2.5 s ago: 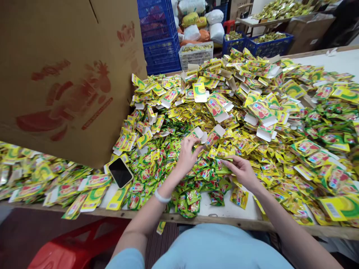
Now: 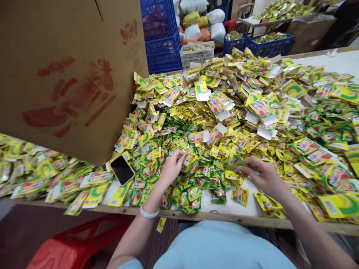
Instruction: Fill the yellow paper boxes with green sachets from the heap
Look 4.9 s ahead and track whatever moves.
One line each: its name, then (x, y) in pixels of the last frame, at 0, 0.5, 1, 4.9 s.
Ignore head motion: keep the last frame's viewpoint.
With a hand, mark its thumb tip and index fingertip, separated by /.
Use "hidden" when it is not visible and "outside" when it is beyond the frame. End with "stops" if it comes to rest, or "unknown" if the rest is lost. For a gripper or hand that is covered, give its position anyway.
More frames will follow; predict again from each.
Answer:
yellow paper box: (198, 137) (198, 137) (200, 137) outside
small bunch of sachets: (237, 163) (207, 164) (238, 167) (232, 156)
large brown cardboard carton: (73, 81) (73, 81) (73, 81) outside
left hand: (186, 156)/(187, 160) (208, 169)/(206, 161) (199, 140)/(197, 132) outside
right hand: (237, 170)/(235, 172) (208, 166)/(211, 165) (236, 169)/(234, 168) (230, 161)/(229, 157)

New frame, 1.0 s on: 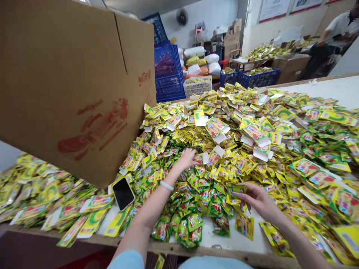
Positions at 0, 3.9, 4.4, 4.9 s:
yellow paper box: (200, 158) outside (66, 175) (193, 190)
small bunch of sachets: (238, 190) (231, 178) (235, 177) (220, 173)
large brown cardboard carton: (84, 97) (37, 108) (71, 116) (124, 129)
left hand: (200, 161)/(198, 154) outside unknown
right hand: (236, 192)/(234, 191) (229, 183)/(229, 179) (234, 182)/(234, 182) (221, 182)/(219, 173)

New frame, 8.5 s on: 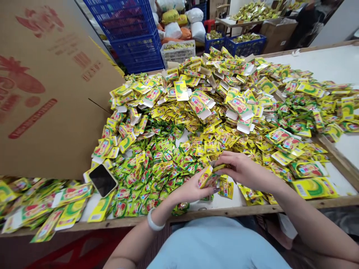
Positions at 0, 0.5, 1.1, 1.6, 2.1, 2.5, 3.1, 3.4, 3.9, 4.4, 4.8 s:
yellow paper box: (206, 176) (209, 185) (219, 203) (217, 202) (219, 205) hidden hidden hidden hidden hidden hidden
small bunch of sachets: (220, 167) (220, 179) hidden hidden hidden hidden hidden hidden hidden hidden hidden
yellow paper box: (199, 107) (199, 107) (199, 107) (199, 107) (199, 107) (199, 107) (199, 107) (199, 107) (201, 107) (207, 164) (209, 183)
small bunch of sachets: hidden hidden hidden hidden hidden hidden (201, 167) (207, 163) (235, 159) (235, 155) (217, 173)
left hand: (219, 191)/(215, 179) (222, 203)/(215, 195) (230, 222)/(226, 217) (227, 226)/(221, 218) (232, 226)/(231, 205) (199, 176)/(202, 165) (193, 162)/(200, 169) (209, 164)/(213, 168) (196, 110)/(207, 102) (216, 173)/(212, 169) (221, 197)/(215, 189)
right hand: (218, 170)/(213, 172) (221, 180)/(217, 180) (233, 196)/(230, 191) (231, 192)/(227, 187) (227, 202)/(223, 207) unknown

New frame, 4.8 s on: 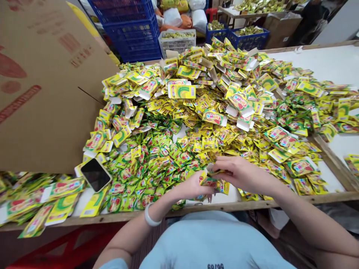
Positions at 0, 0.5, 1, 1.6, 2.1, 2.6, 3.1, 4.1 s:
yellow paper box: (206, 180) (208, 187) (211, 193) (209, 197) (211, 195) hidden hidden hidden
small bunch of sachets: (215, 170) (215, 180) hidden hidden hidden hidden hidden hidden
left hand: (218, 194)/(212, 186) (218, 200)/(214, 190) (222, 210)/(221, 194) (222, 211)/(220, 179) (222, 206)/(222, 189) (210, 174)/(214, 168) (210, 170)/(208, 172) unknown
right hand: (215, 174)/(213, 177) (216, 178)/(217, 181) (213, 187)/(213, 191) (214, 197)/(209, 202) (219, 199)/(217, 201) unknown

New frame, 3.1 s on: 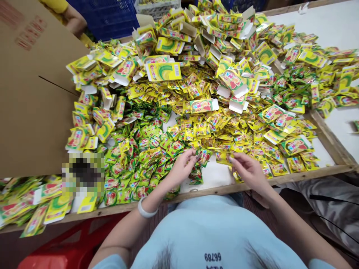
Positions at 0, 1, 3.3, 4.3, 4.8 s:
small bunch of sachets: hidden hidden hidden (227, 143) (254, 149)
right hand: (227, 164)/(225, 163) (223, 169)/(220, 152) (244, 152)/(242, 145) (224, 150)/(219, 144) (250, 151)/(246, 151)

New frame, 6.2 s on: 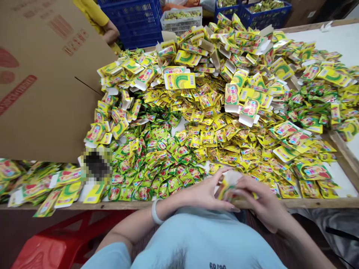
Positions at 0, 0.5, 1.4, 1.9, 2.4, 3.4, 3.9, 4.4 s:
yellow paper box: (232, 97) (232, 97) (232, 97) (236, 94) (209, 174) (212, 185) hidden hidden
small bunch of sachets: hidden hidden (209, 159) (244, 169) (258, 155) hidden hidden hidden
left hand: (231, 205)/(230, 169) (198, 155)/(195, 153) (210, 158)/(211, 148) (229, 98)/(240, 98) (215, 176)/(218, 173) (221, 208)/(214, 163) (196, 156)/(192, 141) (176, 146)/(179, 146)
right hand: (240, 188)/(233, 194) (207, 179)/(208, 171) (210, 162)/(210, 152) (241, 174)/(239, 168) (251, 161)/(250, 160) (224, 189)/(224, 197) (306, 149)/(311, 154) (216, 155)/(216, 152)

